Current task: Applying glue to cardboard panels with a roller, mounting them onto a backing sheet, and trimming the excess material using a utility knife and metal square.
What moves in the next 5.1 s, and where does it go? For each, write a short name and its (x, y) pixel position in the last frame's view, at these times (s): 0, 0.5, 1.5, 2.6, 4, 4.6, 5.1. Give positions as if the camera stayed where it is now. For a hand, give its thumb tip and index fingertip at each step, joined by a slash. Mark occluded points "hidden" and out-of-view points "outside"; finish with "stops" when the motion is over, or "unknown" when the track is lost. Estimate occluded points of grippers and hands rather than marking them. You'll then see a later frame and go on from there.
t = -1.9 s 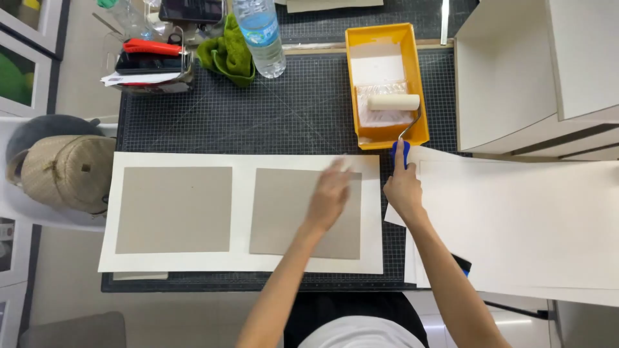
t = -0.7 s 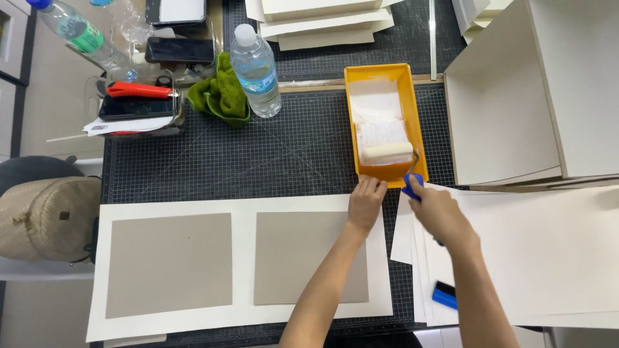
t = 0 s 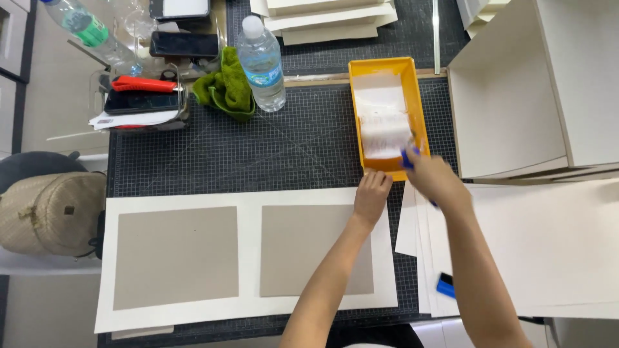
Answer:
paint roller with blue handle: (404, 145) (412, 150) (444, 221) (348, 312) (383, 302) (336, 272) (302, 264)
left hand: (387, 182)/(389, 182) (388, 182)/(390, 182) (397, 264)/(388, 245) (362, 321)/outside (361, 316)/outside (361, 318)/(312, 347) (360, 316)/(313, 346)
right hand: (406, 173)/(402, 154) (414, 179)/(411, 156) (490, 244)/(471, 235) (388, 329)/(359, 314) (430, 327)/(397, 301) (370, 284)/(346, 270) (333, 281)/(312, 267)

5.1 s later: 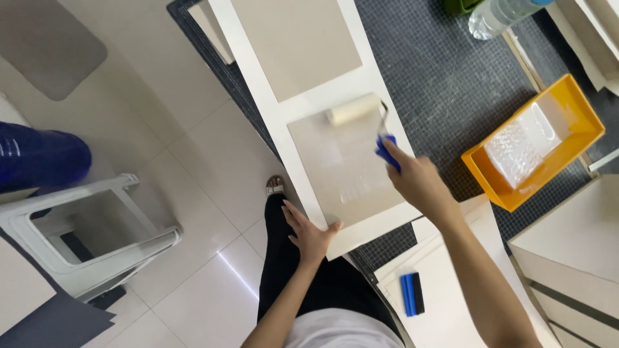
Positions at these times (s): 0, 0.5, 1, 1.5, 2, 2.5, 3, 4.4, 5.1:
paint roller with blue handle: (380, 133) (398, 130) (421, 183) (453, 244) (454, 258) (460, 266) (372, 151) (312, 193) (356, 275)
left hand: (343, 223)/(286, 200) (344, 222)/(288, 202) (343, 226)/(285, 202) (341, 229)/(306, 204) (339, 230)/(318, 213) (338, 233)/(321, 213) (334, 236)/(318, 212) (334, 234)/(283, 204) (287, 204)/(298, 173)
right hand: (384, 171)/(380, 146) (394, 175)/(390, 148) (416, 228)/(410, 198) (432, 273)/(426, 242) (429, 276)/(424, 247) (432, 275)/(425, 244) (372, 165)/(365, 139) (343, 209)/(333, 179) (382, 294)/(375, 261)

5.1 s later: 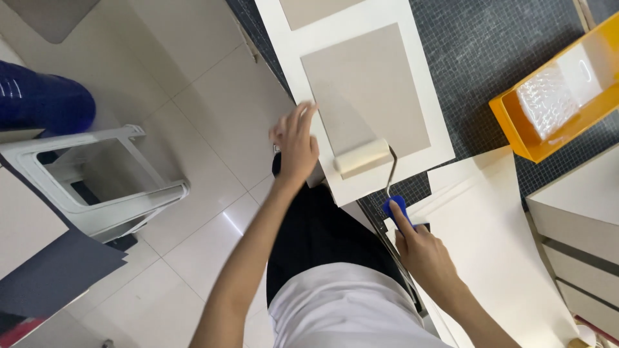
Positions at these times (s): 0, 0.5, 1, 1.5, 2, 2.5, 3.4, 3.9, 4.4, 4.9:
paint roller with blue handle: (387, 186) (412, 219) (433, 237) (476, 225) outside outside stops
grey cardboard panel: (366, 101) (366, 101) (366, 101) (366, 101) (378, 106) (367, 112) (383, 106) (373, 108) stops
grey cardboard panel: (314, 9) (314, 9) (314, 9) (314, 9) outside outside outside stops
long white backing sheet: (343, 39) (343, 39) (343, 39) (343, 39) (353, 25) (347, 28) (364, 10) stops
left hand: (303, 142)/(317, 108) (311, 99)/(330, 79) (308, 105)/(327, 84) (311, 104)/(327, 84) (306, 80)/(324, 68) (328, 56)/(328, 41) outside/(380, 16) (371, 25)/(368, 34) (367, 30)/(370, 32) (360, 39)/(371, 35)
right hand: (398, 235)/(393, 202) (399, 246)/(395, 213) (396, 251)/(394, 218) (404, 231)/(406, 200) (514, 170)/(547, 152) (383, 177)/(395, 170) (402, 167)/(395, 174) (393, 164)/(386, 172) stops

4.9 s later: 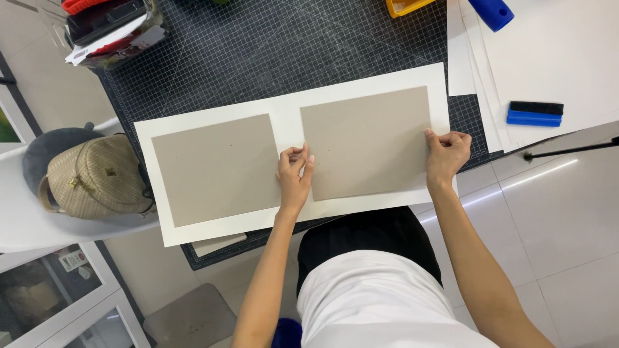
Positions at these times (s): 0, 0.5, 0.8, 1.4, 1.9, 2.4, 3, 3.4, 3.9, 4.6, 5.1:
long white backing sheet: (290, 156) (290, 156) (290, 156) (290, 156) (290, 156) (290, 156) (290, 156) (290, 156) (297, 164) (313, 182) (307, 157)
left hand: (312, 159)/(307, 144) (310, 163)/(310, 145) (311, 163)/(310, 146) (315, 166)/(311, 148) (314, 165)/(311, 146) (314, 165)/(312, 147) (375, 136)/(356, 106) (384, 210)/(394, 196) (256, 234)/(253, 209) (161, 204)/(175, 154) (290, 149)/(281, 170)
right hand: (430, 132)/(437, 143) (431, 132)/(437, 142) (430, 132)/(438, 143) (429, 131)/(437, 142) (430, 132)/(438, 143) (430, 131)/(438, 143) (386, 141)/(388, 119) (391, 170)/(392, 150) (408, 201)/(390, 193) (435, 89)/(458, 80) (514, 114)/(547, 90)

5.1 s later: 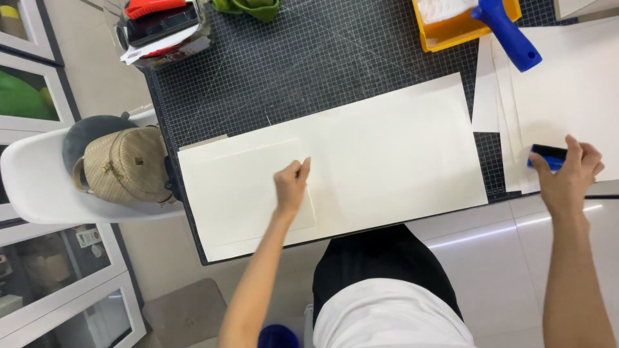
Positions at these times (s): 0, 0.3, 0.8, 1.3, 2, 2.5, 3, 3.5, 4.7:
blue squeegee with black felt edge: (547, 158) (550, 163) (405, 148) (455, 116) (338, 127) (385, 154) (438, 180) (457, 177) (465, 132)
left hand: (308, 162)/(297, 181) (320, 157)/(323, 151) (316, 160)/(326, 146) (313, 158)/(315, 133) (311, 165)/(306, 129) (324, 176)/(331, 145) (330, 171)/(341, 150) (334, 172)/(346, 152) (429, 158)/(417, 120)
right hand: (532, 156)/(568, 138) (537, 160)/(563, 157) (405, 154)/(413, 140) (442, 115)/(467, 103) (339, 132)/(337, 125) (383, 157)/(383, 153) (436, 183)/(446, 172) (454, 178)/(464, 171) (457, 137)/(469, 116)

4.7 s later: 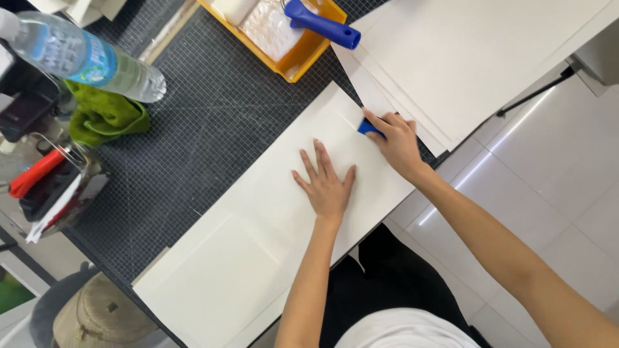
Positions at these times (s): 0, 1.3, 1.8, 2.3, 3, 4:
blue squeegee with black felt edge: (370, 127) (311, 138) (282, 167) (245, 197) (225, 192) (316, 107)
left hand: (353, 168)/(321, 144) (305, 177)/(282, 163) (255, 233)/(237, 218) (227, 247)/(216, 227) (242, 229)/(240, 215) (312, 117)/(315, 90)
right hand: (367, 135)/(365, 112) (315, 134)/(301, 135) (288, 162)/(274, 164) (250, 195)/(236, 195) (238, 191)/(213, 188) (329, 180)/(333, 159)

